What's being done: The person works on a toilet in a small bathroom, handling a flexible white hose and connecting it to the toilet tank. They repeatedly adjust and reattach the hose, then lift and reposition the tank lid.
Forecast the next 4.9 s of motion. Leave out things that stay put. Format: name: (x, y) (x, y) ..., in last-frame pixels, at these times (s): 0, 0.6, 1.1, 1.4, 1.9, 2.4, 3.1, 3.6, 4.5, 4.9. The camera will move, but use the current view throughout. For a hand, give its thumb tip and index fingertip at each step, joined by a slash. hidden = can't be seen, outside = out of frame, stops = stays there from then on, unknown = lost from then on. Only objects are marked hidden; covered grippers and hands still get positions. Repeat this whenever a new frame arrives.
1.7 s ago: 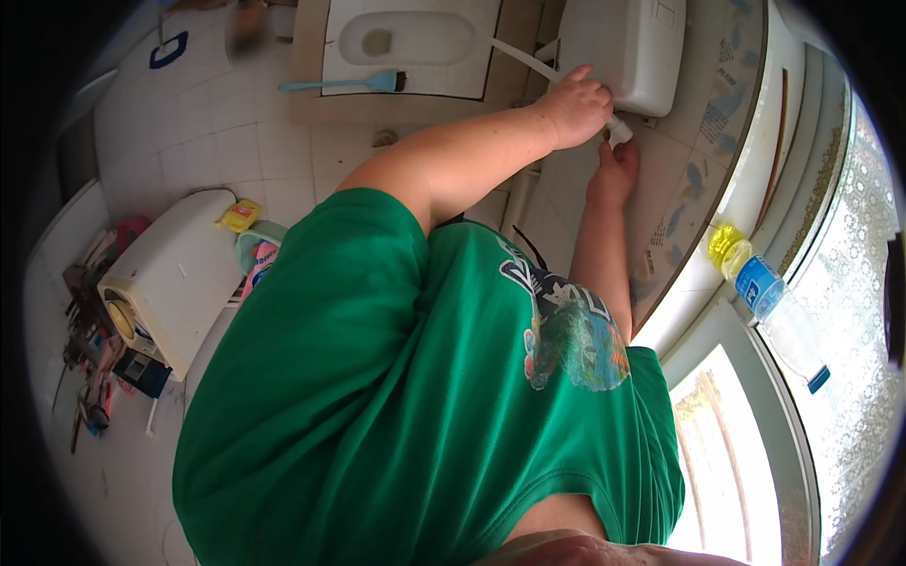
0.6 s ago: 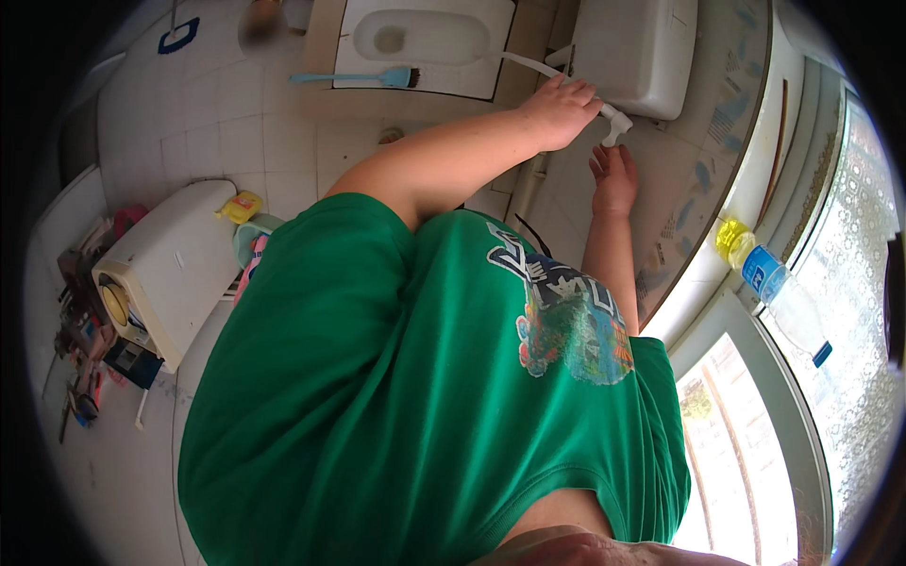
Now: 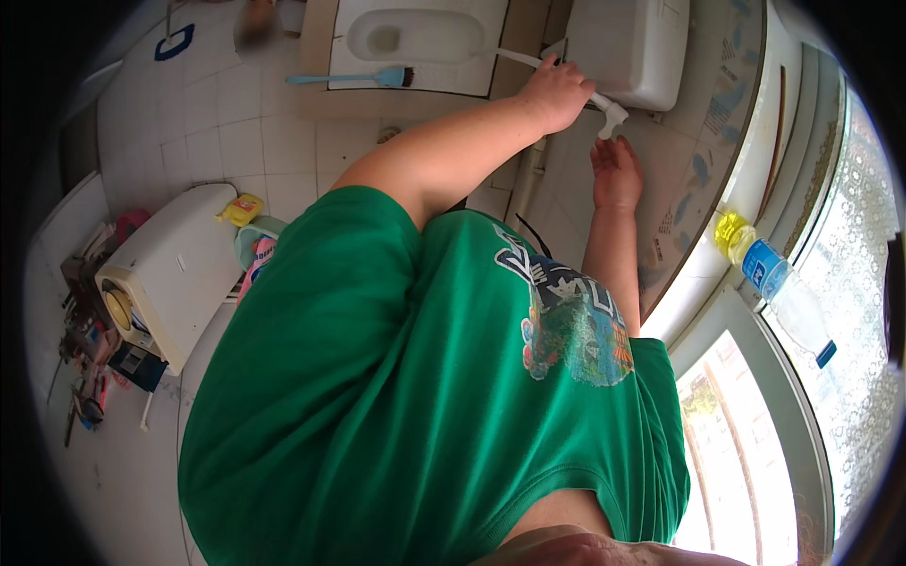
flexible white hose: (541, 65) (539, 63) (540, 63) (537, 62) (534, 59) (537, 61) (539, 63) (578, 70) stops
left hand: (574, 96)/(584, 88) (575, 94)/(583, 92) (577, 94)/(586, 93) (580, 96)/(582, 96) (577, 93)/(579, 94) (576, 93)/(580, 97) (578, 101)/(591, 87) (361, 178)/(361, 170) (333, 167)/(332, 157) (329, 196)/(329, 188)
right hand: (620, 144)/(618, 138) (613, 143)/(614, 136) (599, 139)/(638, 132) (602, 144)/(631, 119) (594, 131)/(625, 110) (599, 113)/(622, 117) (598, 145)/(629, 138) (530, 207)/(547, 190) (490, 206)/(487, 195) (483, 206)/(480, 197)

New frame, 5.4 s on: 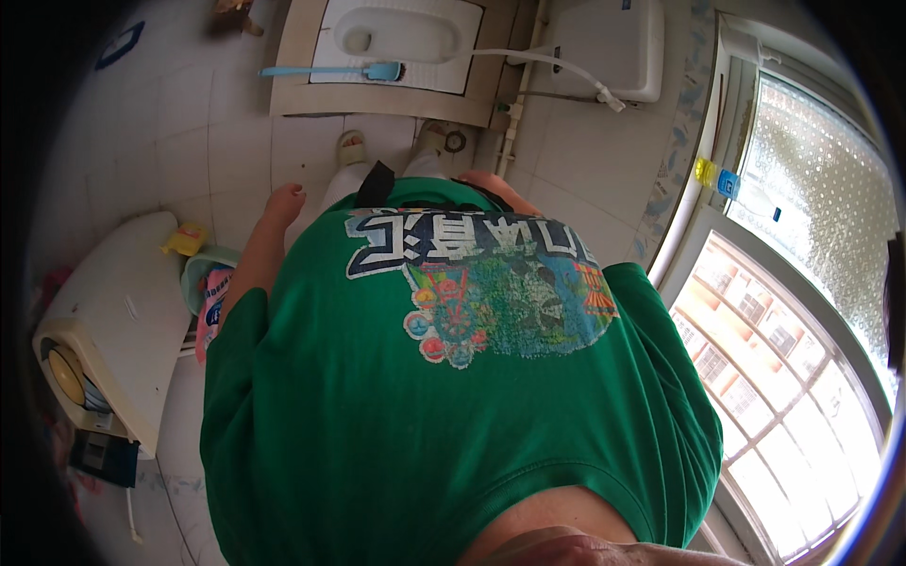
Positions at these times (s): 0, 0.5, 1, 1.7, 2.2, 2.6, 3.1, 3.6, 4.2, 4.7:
left hand: (303, 194)/(299, 188) (299, 201)/(294, 195) (308, 198)/(302, 192) (305, 191)/(300, 186) (305, 191)/(300, 186) (313, 189)/(309, 184) (318, 174)/(313, 168) (317, 172)/(312, 165) (316, 195)/(312, 187) (309, 221)/(311, 215)
right hand: (463, 183)/(458, 178) (461, 185)/(451, 177) (456, 183)/(454, 177) (460, 182)/(454, 176) (453, 190)/(447, 183) (456, 186)/(453, 174) (460, 176)/(461, 162) (480, 164)/(485, 149) (456, 199)/(447, 191) (422, 230)/(421, 223)

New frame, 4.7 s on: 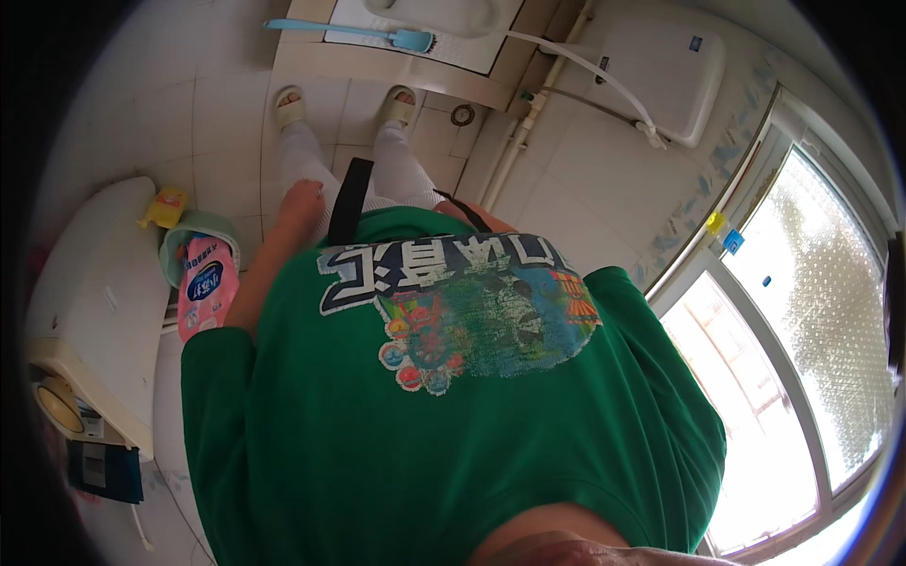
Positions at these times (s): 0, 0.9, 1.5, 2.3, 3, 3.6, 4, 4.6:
left hand: (320, 197)/(322, 189) (302, 198)/(301, 193) (263, 101)/(265, 77) (125, 79)/(137, 40) (354, 73)/(371, 48) (572, 117)/(584, 106) (563, 114)/(572, 101) (672, 98)/(675, 85)
right hand: (442, 219)/(439, 209) (408, 224)/(396, 209) (407, 219)/(409, 214) (403, 209)/(407, 201) (692, 111)/(710, 108) (658, 130)/(677, 121) stops

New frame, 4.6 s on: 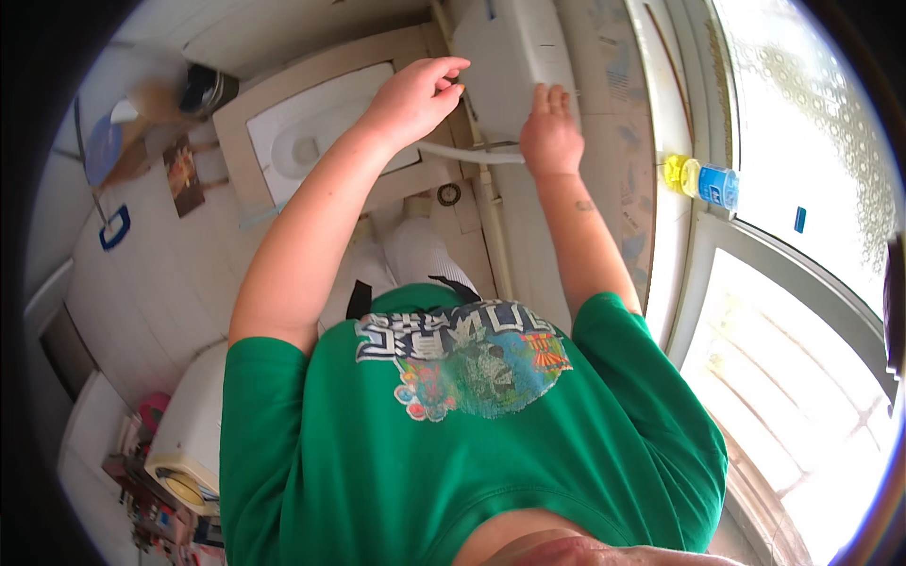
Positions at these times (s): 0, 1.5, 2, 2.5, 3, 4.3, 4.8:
left hand: (457, 87)/(460, 64) (512, 53)/(484, 6) (512, 56)/(479, 12) (522, 60)/(495, 27) (515, 37)/outside outside outside
right hand: (539, 114)/(544, 86) (528, 130)/(568, 110) (528, 127)/(567, 101) (522, 120)/(565, 91) (522, 129)/(565, 104) (534, 141)/(562, 116) (527, 153)/(555, 130)

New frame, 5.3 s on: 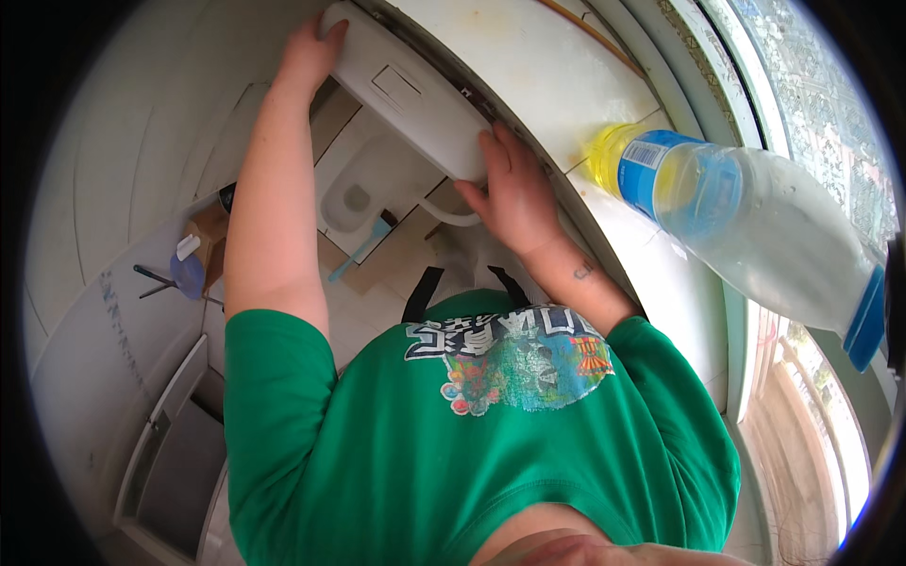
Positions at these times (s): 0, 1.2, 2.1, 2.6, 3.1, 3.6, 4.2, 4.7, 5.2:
flexible white hose: (453, 219) (453, 219) (485, 147) (482, 130) (469, 149) stops
left hand: (344, 25)/(322, 15) (452, 88)/(394, 31) (414, 284)/(403, 274) (417, 285)/(407, 276) (412, 270)/(402, 259) (407, 262)/(398, 250) (402, 256)/(395, 247) (401, 252)/(396, 242) (411, 260)/(404, 250)
right hand: (466, 186)/(488, 138) (534, 190)/(548, 159) (525, 122)/(521, 117) (516, 115)/(515, 105) (516, 164)/(502, 145) (517, 224)/(510, 208) (658, 556)/(636, 536) outside (507, 241)/(489, 223)

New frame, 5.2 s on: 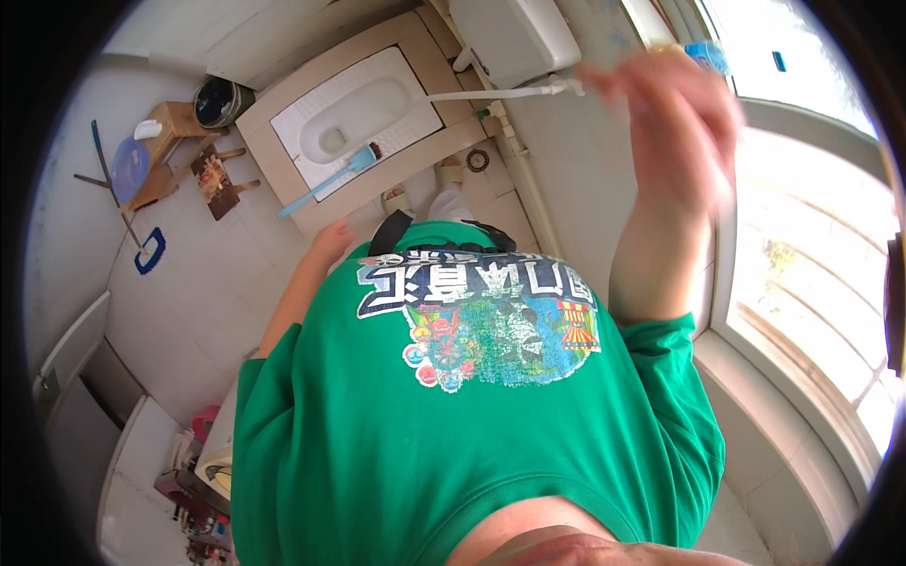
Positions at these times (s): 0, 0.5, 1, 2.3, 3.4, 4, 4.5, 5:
left hand: (350, 238)/(344, 227) (361, 266)/(352, 259) (373, 257)/(363, 250) (382, 265)/(373, 258) (373, 261)/(365, 254) (375, 252)/(367, 244) (355, 251)/(348, 243) (352, 243)/(343, 234)
right hand: (638, 92)/(629, 77) (535, 10)/outside (542, 22)/outside (547, 25)/(574, 1) outside (533, 1)/outside (590, 46)/(609, 32) (559, 124)/(568, 109)

